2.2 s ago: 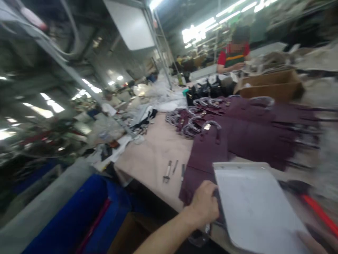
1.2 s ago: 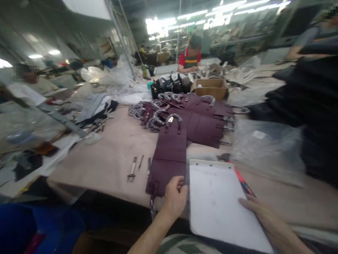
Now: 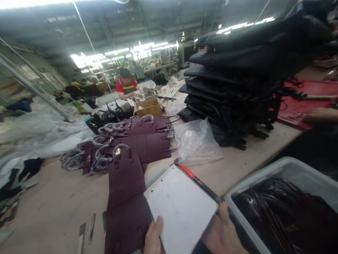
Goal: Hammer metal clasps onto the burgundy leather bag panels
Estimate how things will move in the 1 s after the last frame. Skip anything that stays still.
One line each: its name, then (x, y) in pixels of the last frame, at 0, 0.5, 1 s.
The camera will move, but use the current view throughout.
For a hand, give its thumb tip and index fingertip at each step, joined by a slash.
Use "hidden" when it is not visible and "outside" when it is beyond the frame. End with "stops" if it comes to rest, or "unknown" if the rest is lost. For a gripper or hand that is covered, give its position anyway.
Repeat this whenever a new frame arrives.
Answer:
white clipboard: (181, 210) (196, 204) (238, 217)
red-handled claw hammer: (196, 181) (196, 181) (192, 174)
left hand: (163, 215)/(165, 212) (165, 193)/(161, 202) (181, 161)/(183, 160)
right hand: (225, 200)/(195, 200) (214, 214)/(202, 199) (262, 226)/(247, 218)

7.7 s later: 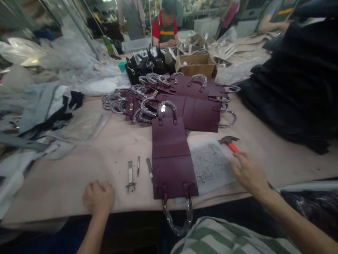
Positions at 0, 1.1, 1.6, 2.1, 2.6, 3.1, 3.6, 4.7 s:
red-handled claw hammer: (239, 155) (245, 161) (243, 158) (241, 155) (248, 164) (223, 177) stops
burgundy bag panel with small clasp: (172, 157) (186, 156) stops
flat dark metal punch: (149, 169) (149, 169) (149, 169) (149, 169) (152, 169) (184, 180) (185, 185) (191, 187)
left hand: (105, 182)/(98, 180) (173, 188)/(174, 189) (137, 184)/(138, 183) (153, 169)/(149, 170) (157, 169)/(153, 172) (191, 183)/(186, 180) (190, 188)/(187, 180) (193, 188)/(195, 185)
right hand: (231, 160)/(232, 155) (238, 156)/(240, 156) unknown

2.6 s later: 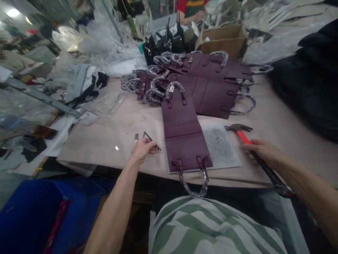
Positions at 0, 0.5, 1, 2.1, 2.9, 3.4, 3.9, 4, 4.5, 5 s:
red-handled claw hammer: (254, 153) (217, 158) (216, 158) (216, 159) (242, 159) (260, 175) (207, 150) stops
flat dark metal punch: (152, 141) (177, 153) (177, 158) (182, 161) (185, 157) (187, 159) (184, 162) (184, 161) (179, 158) (183, 157)
left hand: (156, 142)/(153, 144) (183, 157)/(180, 154) (182, 162)/(181, 155) (185, 162)/(187, 159) (186, 162)/(189, 159) (186, 163)/(188, 160) (186, 164)/(188, 160) (186, 164)/(188, 161) (184, 159)/(185, 157) (188, 160)/(189, 157)
right hand: (242, 144)/(247, 148) (209, 153)/(213, 155) (208, 151)/(211, 154) (208, 151)/(212, 153) (234, 165)/(242, 176) (243, 178)/(245, 186) (201, 153)/(206, 155) stops

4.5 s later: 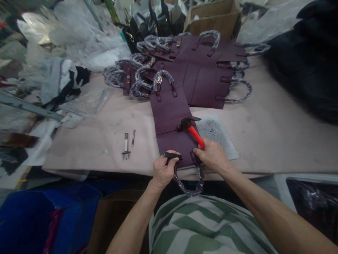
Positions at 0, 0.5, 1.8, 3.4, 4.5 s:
red-handled claw hammer: (202, 145) (202, 145) (227, 172) (204, 144) (203, 145)
flat dark metal punch: (172, 155) (176, 155) (183, 156) (144, 140) (144, 140)
thin metal hole punch: (133, 138) (133, 138) (133, 138) (135, 133) (176, 150)
left hand: (176, 157)/(178, 154) (181, 157)/(182, 154) (184, 159)/(187, 155) (138, 136)/(135, 138) (179, 151)/(178, 151)
right hand: (196, 149)/(200, 150) (196, 149)/(200, 148) (229, 176)/(240, 183) (198, 146)/(203, 148) (198, 147)/(203, 147)

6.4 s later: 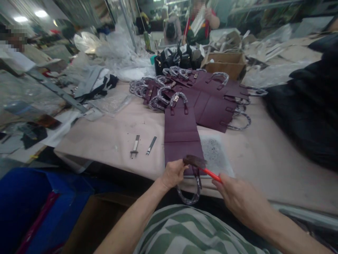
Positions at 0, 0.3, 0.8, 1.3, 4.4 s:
red-handled claw hammer: (218, 179) (224, 164) (246, 156) (251, 169) (251, 169)
burgundy bag panel with small clasp: (182, 140) (182, 140) (182, 140) (183, 140) (209, 98)
thin metal hole punch: (185, 164) (187, 164) (185, 163) (153, 145) (154, 148)
left hand: (186, 165)/(189, 166) (186, 165)/(190, 165) (187, 166)/(190, 166) (159, 143)/(158, 143) unknown
right hand: (223, 180)/(228, 189) (221, 166)/(227, 178) (224, 160)/(226, 152) (196, 176)/(199, 163) (192, 174)/(189, 176)

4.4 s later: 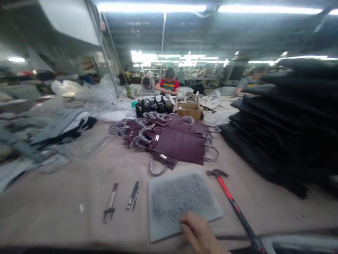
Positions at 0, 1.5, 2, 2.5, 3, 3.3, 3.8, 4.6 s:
burgundy bag panel with flap and metal plate: (166, 161) (208, 172) (188, 172) (171, 172) (168, 176) stops

